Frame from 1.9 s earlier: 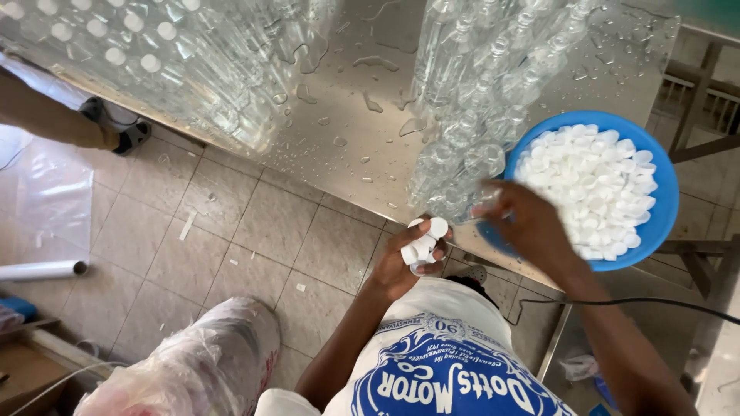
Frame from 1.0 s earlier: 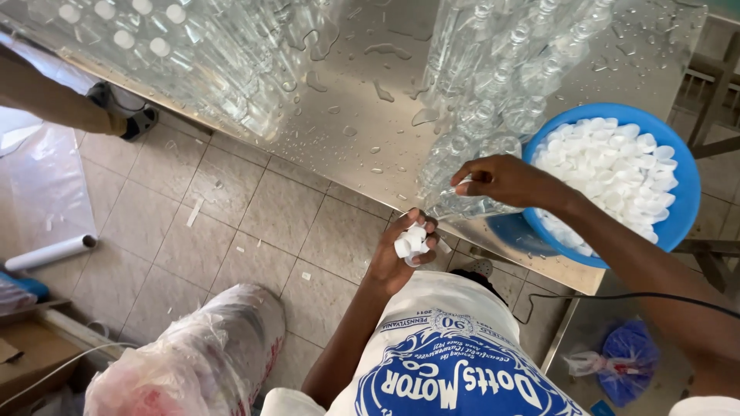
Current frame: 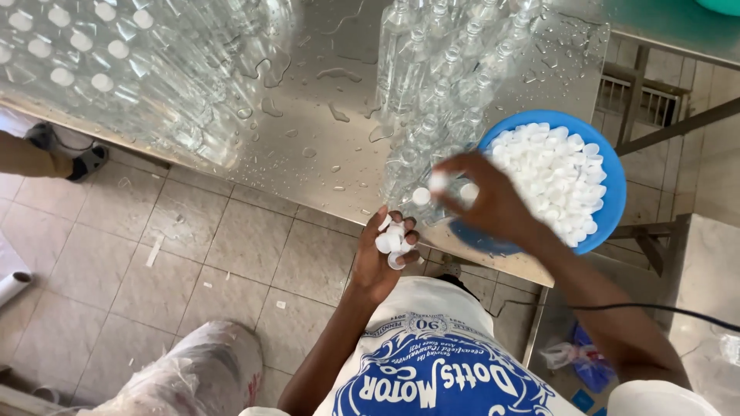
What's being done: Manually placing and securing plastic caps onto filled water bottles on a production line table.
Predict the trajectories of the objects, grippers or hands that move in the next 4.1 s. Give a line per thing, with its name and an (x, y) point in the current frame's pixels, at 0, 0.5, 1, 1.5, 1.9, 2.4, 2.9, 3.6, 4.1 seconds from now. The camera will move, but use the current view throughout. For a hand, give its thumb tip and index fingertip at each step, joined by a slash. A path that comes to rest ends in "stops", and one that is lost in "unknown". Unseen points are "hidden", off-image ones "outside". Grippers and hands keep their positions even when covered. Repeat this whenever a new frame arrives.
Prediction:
handful of white bottle caps: (393, 240) (370, 258) (392, 259) (416, 276) (403, 269) (344, 281) (388, 317) (422, 259) (381, 226)
white bottle cap: (438, 181) (460, 159) (463, 155) (464, 148) stops
white bottle cap: hidden hidden hidden (425, 245) (415, 175) (412, 155) (410, 140) (417, 150) (417, 150)
white bottle cap: hidden hidden hidden hidden hidden hidden hidden (419, 248) (390, 204)
left hand: (384, 211)/(398, 222) (358, 229)/(366, 239) (380, 222)/(395, 242) (416, 229)/(435, 262) (407, 234)/(418, 253) (335, 257)/(340, 257) (376, 293)/(377, 290) (399, 227)/(415, 225) (376, 187)/(388, 192)
right hand: (435, 201)/(433, 174) (458, 158)/(450, 153) (460, 148)/(458, 150) (424, 253)/(415, 248) (418, 196)/(413, 166) unknown

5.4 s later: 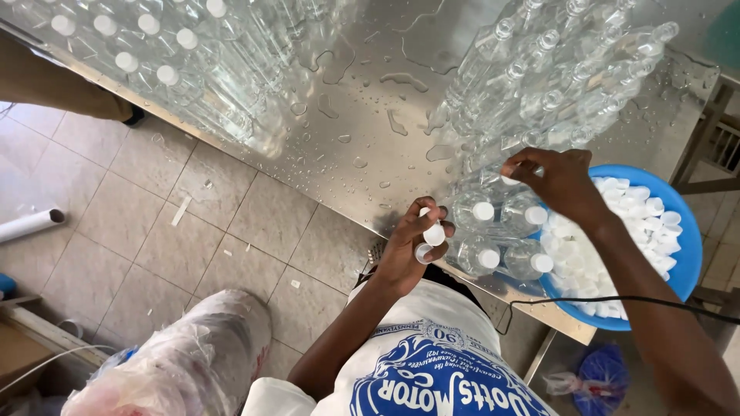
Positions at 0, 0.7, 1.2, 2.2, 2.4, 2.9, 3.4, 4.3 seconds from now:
handful of white bottle caps: (430, 237) (449, 238) (427, 224) (470, 235) (468, 220) (438, 222) (459, 216) (439, 221)
white bottle cap: hidden (573, 193) (558, 181) stops
white bottle cap: hidden hidden hidden (503, 216) (535, 149) (530, 139) stops
white bottle cap: hidden hidden hidden hidden hidden hidden (479, 191) (573, 139)
left hand: (436, 215)/(429, 210) (451, 214)/(456, 212) (432, 203)/(440, 198) (499, 216)/(502, 176) (484, 192)/(498, 180) (445, 195)/(464, 185) (469, 175)/(487, 191) (451, 198)/(457, 186)
right hand: (506, 170)/(507, 172) (555, 207)/(567, 176) (558, 184)/(549, 171) (513, 224)/(498, 205) (534, 170)/(534, 145) (523, 145)/(518, 136) (520, 145)/(525, 119) (579, 125)/(569, 127)

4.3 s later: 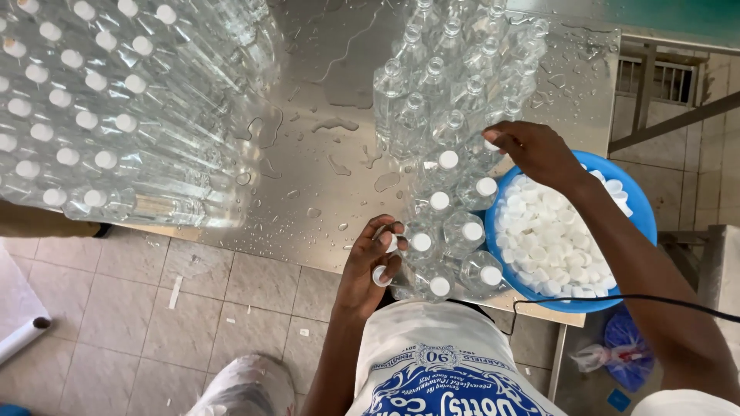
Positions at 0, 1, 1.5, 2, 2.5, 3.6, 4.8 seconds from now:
handful of white bottle caps: (384, 260) (399, 245) (360, 252) (376, 236) (370, 240) (320, 270) (530, 336)
white bottle cap: (390, 242) (433, 168) (457, 117) (454, 119) (460, 118) (456, 118) (545, 326)
left hand: (387, 236)/(392, 221) (410, 202)/(404, 195) (357, 260)/(341, 231) (372, 237)/(356, 223) (362, 241)/(353, 228) (313, 275)/(307, 262) (548, 336)/(551, 314)
right hand: (490, 131)/(485, 133) (436, 184)/(443, 164) (455, 114)/(456, 110) (452, 114)/(450, 110) (458, 125)/(452, 113) (477, 113)/(447, 126) (546, 342)/(561, 301)

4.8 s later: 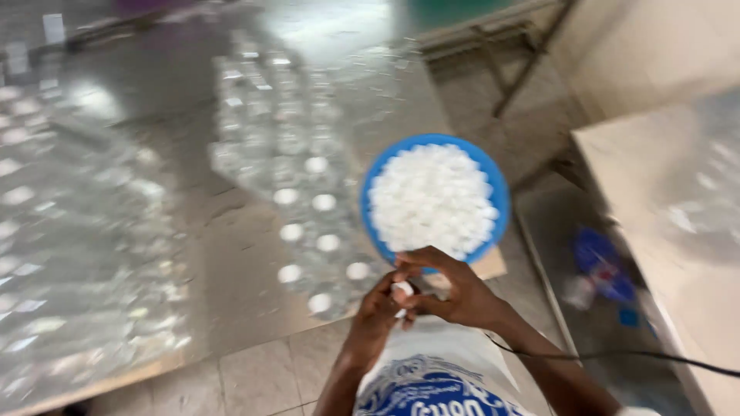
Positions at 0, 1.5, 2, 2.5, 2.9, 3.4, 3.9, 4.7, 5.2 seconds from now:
handful of white bottle caps: (400, 304) (320, 323) (266, 357) hidden hidden hidden hidden hidden (266, 359)
uncapped clear water bottle: hidden (594, 179) (386, 148) (360, 170) (360, 167) (361, 122) (400, 146) (390, 80) (380, 92)
left hand: (406, 296)/(416, 276) (307, 318)/(314, 300) (247, 344)/(269, 336) (276, 333)/(259, 333) (278, 331)/(256, 334) (279, 330)/(255, 335) (280, 330)/(255, 335) (275, 342)/(255, 335) (273, 343)/(278, 344)
right hand: (405, 302)/(396, 262) (607, 162)/(597, 153) (370, 179)/(384, 117) (336, 195)/(350, 132) (340, 191)/(351, 133) (342, 153)/(361, 91) (377, 168)/(391, 117) (372, 107)/(394, 44) (361, 105)/(389, 66)

